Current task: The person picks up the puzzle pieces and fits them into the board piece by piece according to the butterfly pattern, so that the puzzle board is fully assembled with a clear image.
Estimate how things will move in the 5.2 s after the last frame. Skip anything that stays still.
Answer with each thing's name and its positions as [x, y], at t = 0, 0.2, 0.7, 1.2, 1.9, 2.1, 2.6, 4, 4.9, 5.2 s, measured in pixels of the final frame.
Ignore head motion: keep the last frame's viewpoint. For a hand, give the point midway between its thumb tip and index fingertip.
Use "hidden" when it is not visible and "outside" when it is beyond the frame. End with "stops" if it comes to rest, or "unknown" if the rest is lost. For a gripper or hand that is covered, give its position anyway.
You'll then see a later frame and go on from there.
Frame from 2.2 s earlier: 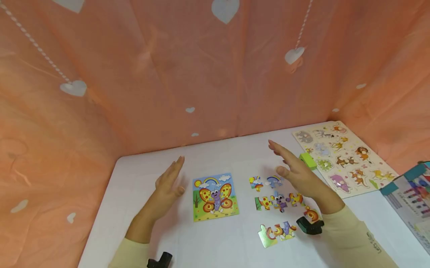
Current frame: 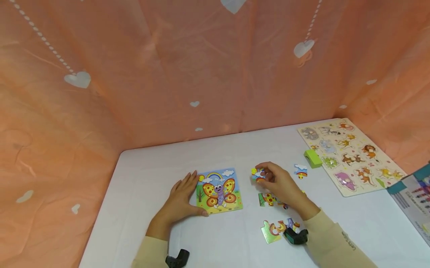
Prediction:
sun corner puzzle piece: [258, 174] [250, 177] [224, 179] [207, 181] stops
right hand: [254, 176] [246, 179] [219, 182] [210, 185] [199, 195] [200, 193] [226, 180] [272, 178] [276, 176] [275, 172]

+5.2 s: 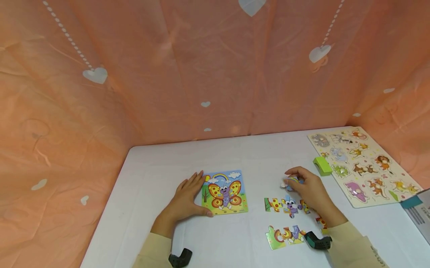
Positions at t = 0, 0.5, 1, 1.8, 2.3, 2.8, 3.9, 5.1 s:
rainbow puzzle piece: [291, 181] [279, 184] [248, 184] [222, 179] stops
right hand: [283, 177] [270, 180] [245, 185] [224, 175] [221, 178] [216, 192] [278, 162] [305, 178]

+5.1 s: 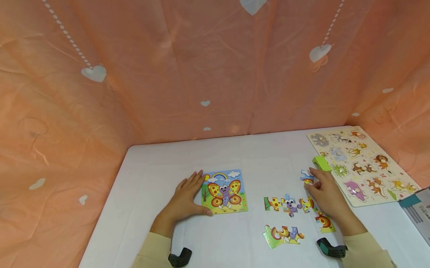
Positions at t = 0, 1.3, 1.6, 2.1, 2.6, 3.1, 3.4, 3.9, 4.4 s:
cloud corner puzzle piece: [307, 176] [298, 180] [284, 180] [257, 180] [241, 178] [234, 176] stops
right hand: [305, 177] [296, 176] [283, 177] [257, 178] [240, 174] [234, 172] [234, 176] [228, 191] [228, 192]

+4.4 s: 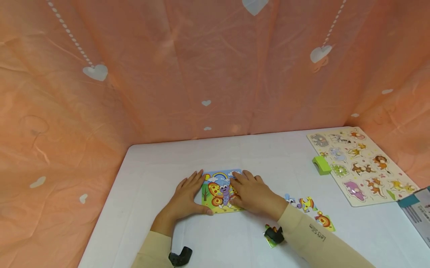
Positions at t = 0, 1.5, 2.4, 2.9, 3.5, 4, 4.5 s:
tree and wing puzzle piece: [271, 204] [271, 204] [271, 201] [254, 193] [223, 193] [211, 191] [211, 191]
right hand: [228, 192] [278, 176] [264, 201] [253, 195] [226, 191] [215, 190] [214, 192]

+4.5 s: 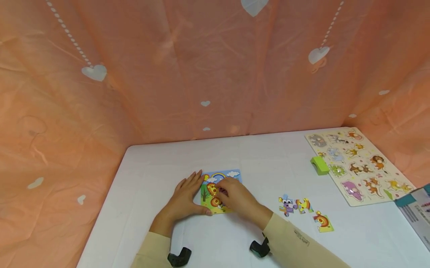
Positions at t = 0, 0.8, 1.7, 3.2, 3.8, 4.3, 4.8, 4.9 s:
purple butterfly face puzzle piece: [287, 205] [287, 205] hidden [288, 200] [276, 199] [258, 198] [241, 189] [237, 189]
right hand: [214, 193] [211, 202] [252, 182] [282, 200] [272, 193] [255, 192] [238, 185] [234, 184]

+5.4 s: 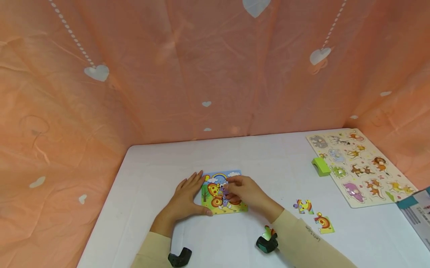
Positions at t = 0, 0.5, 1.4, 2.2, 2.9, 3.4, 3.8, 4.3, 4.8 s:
yellow wing puzzle piece: [304, 206] [304, 206] [304, 206] [304, 206] [304, 206] [304, 206] [306, 206] [303, 203] [278, 200]
right hand: [223, 184] [224, 185] [216, 204] [220, 197] [290, 185] [300, 198] [299, 210] [298, 199] [276, 199]

